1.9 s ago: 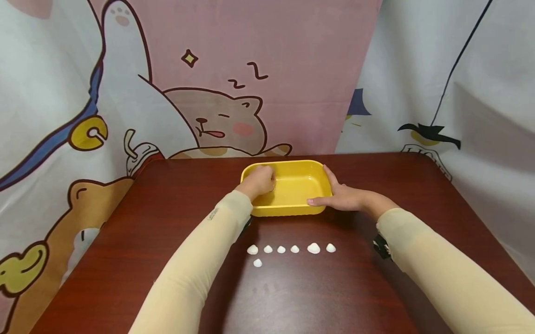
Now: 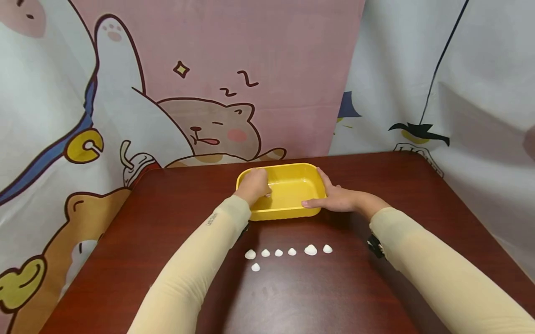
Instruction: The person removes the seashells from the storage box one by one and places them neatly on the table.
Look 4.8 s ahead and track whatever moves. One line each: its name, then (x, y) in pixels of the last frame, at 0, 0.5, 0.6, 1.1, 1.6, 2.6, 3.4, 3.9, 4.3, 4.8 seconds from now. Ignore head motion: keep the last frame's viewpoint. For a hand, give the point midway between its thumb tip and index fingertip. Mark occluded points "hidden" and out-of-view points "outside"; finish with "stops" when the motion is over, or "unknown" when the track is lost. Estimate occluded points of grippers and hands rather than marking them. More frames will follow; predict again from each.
larger white seashell: hidden hidden hidden hidden hidden (257, 184) (251, 199) (249, 216) (246, 225) (247, 237)
left hand: (271, 191) (273, 191) (273, 191) (273, 191) (273, 191) (265, 185) (256, 202) (254, 219) (251, 229) (253, 241)

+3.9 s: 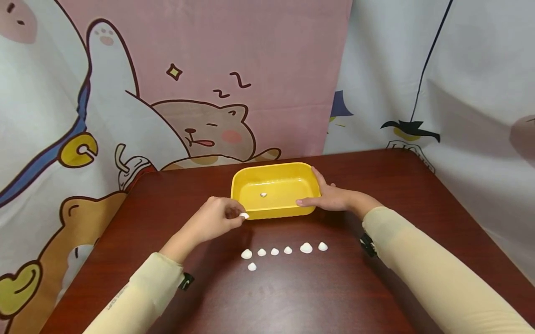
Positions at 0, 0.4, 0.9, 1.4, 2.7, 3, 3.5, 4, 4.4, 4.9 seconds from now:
larger white seashell: (244, 215) (242, 225) (243, 236) (248, 251) (269, 264) stops
left hand: (250, 219) (247, 228) (248, 240) (255, 257) (275, 266) (276, 267) (276, 266) (279, 264) (269, 245) (247, 213)

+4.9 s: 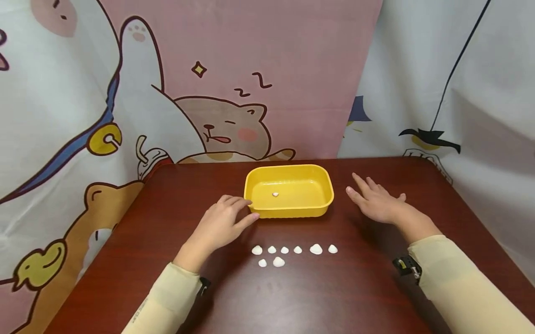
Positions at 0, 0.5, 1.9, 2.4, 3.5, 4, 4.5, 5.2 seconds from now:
small white seashell: (275, 194) (275, 194) (275, 194) (275, 194) hidden (280, 184) (289, 226) (297, 262)
left hand: (261, 210) (250, 201) unknown
right hand: (356, 181) (360, 184) (354, 170) (340, 169) (322, 184) stops

